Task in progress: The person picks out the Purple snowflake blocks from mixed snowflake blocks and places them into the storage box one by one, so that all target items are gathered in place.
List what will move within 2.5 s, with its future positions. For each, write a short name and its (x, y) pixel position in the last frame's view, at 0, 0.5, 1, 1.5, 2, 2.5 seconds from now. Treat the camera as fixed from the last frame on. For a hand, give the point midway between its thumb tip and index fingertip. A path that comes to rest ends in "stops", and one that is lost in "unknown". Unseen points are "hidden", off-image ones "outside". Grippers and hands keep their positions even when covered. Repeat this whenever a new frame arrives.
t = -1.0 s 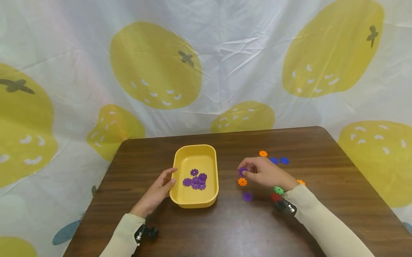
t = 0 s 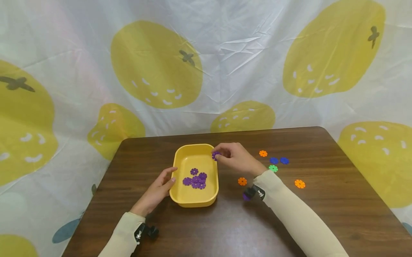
purple snowflake block: (215, 154) (204, 156) (197, 166) (195, 178) (194, 191) (194, 191)
right hand: (215, 155) (205, 156) (200, 164) (199, 169) (202, 166) (213, 164)

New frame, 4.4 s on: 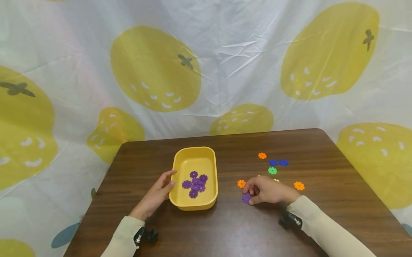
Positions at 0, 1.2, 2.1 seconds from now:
purple snowflake block: (247, 198) (243, 185) (222, 170)
right hand: (247, 195) (244, 181) (222, 167)

